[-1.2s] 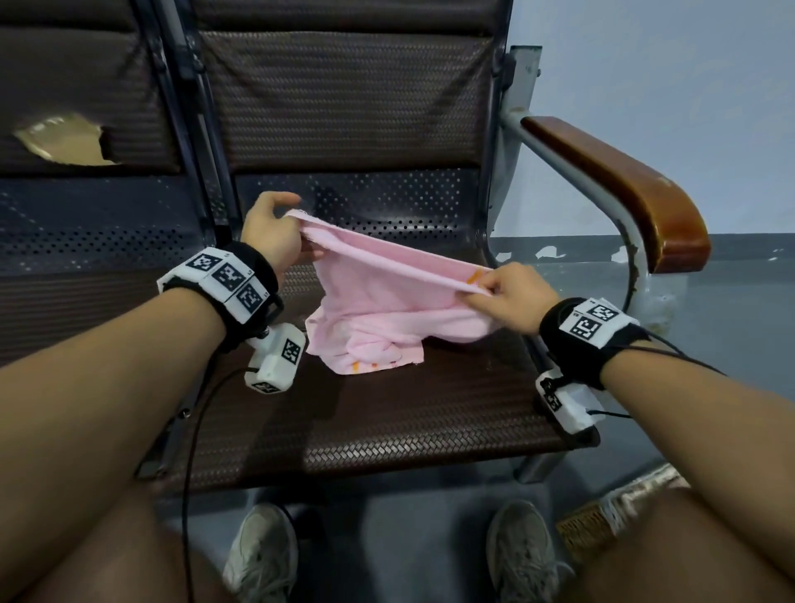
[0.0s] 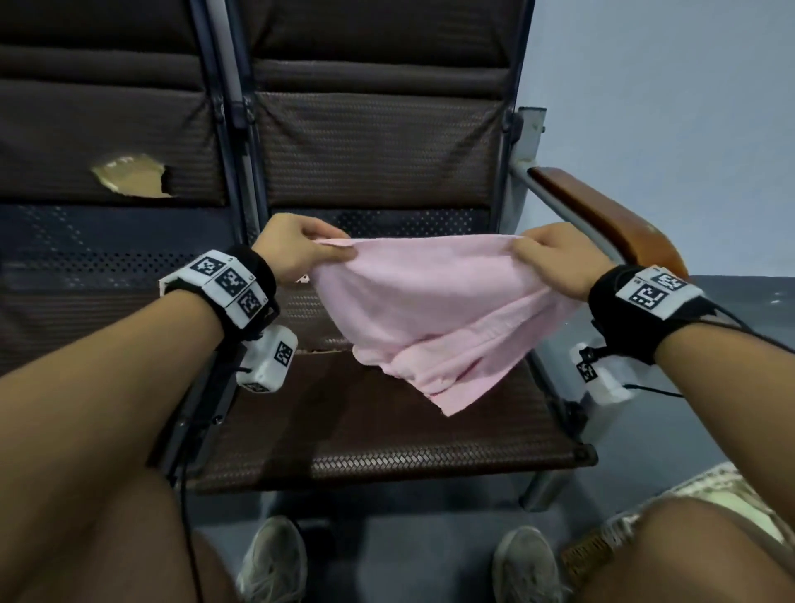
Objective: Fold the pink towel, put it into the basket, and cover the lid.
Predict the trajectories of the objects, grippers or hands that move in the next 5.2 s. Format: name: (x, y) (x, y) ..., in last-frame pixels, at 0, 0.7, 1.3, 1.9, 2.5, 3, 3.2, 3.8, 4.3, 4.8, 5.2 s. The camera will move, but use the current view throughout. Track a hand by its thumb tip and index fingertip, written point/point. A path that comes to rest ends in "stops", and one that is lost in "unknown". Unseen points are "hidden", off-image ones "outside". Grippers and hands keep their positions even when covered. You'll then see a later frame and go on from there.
pink towel: (437, 311) (448, 278) (458, 305) (453, 261) (430, 361) (420, 353) (421, 351) (436, 376) (538, 360) outside outside
left hand: (361, 251)/(350, 242) (452, 150)/(456, 181) (444, 186)/(448, 195) (399, 270)/(412, 262) (386, 325)/(394, 327) (406, 407)/(403, 363) (384, 383)/(393, 362) (408, 349)/(387, 368) (557, 313)/(549, 298) outside outside
right hand: (510, 242)/(525, 271) (478, 145)/(465, 168) (471, 208)/(483, 214) (494, 257)/(497, 269) (473, 337)/(463, 329) (448, 400)/(445, 363) (468, 363)/(468, 370) (459, 357)/(477, 363) (520, 347)/(520, 315) outside outside

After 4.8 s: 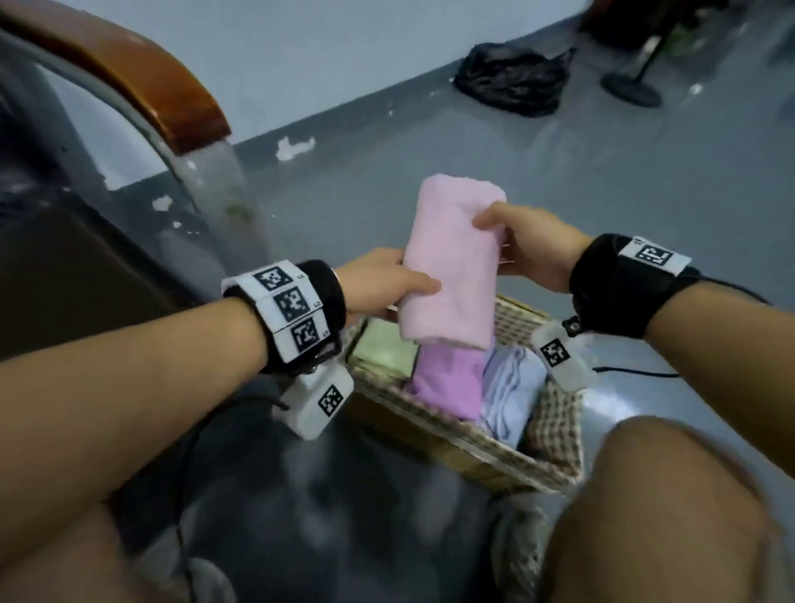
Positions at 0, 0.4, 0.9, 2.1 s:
pink towel: (452, 261) (523, 378) (511, 378) (511, 378)
woven wicker basket lid: (512, 303) (512, 303) (512, 262) (557, 165)
left hand: (437, 287)/(441, 277) (513, 382)/(499, 386) (420, 251)/(409, 265) (416, 147)/(426, 181)
right hand: (474, 222)/(466, 230) (527, 356)/(526, 359) (582, 322)/(580, 340) (664, 243)/(621, 258)

